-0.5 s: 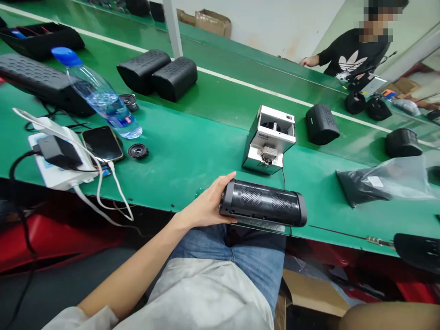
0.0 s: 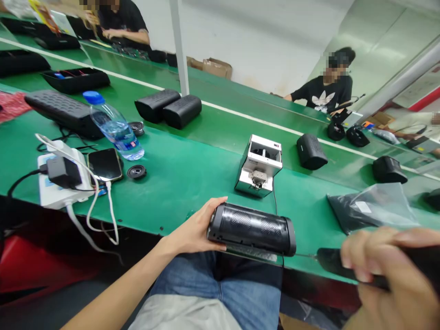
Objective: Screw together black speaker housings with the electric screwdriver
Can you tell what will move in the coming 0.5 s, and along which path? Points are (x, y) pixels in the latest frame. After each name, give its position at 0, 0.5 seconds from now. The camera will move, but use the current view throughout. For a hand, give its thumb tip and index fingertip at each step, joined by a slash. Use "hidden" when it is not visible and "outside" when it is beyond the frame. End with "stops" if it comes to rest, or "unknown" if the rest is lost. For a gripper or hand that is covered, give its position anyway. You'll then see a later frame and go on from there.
left hand: (224, 248)/(227, 199) (219, 241)/(224, 203)

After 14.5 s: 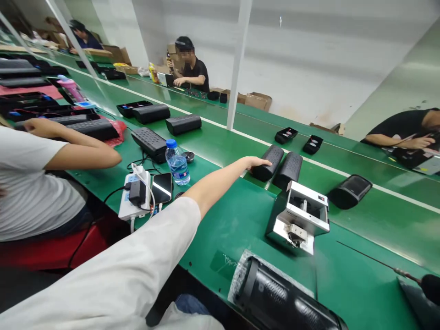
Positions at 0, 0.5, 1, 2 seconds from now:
black electric screwdriver: hidden (433, 251) (400, 231) (412, 202)
black dimpled speaker housing: (268, 162) (231, 186) (224, 195) (244, 210)
left hand: (272, 164)/(269, 165) (230, 186)/(226, 190) (214, 196)/(211, 185) (249, 303)/(258, 243)

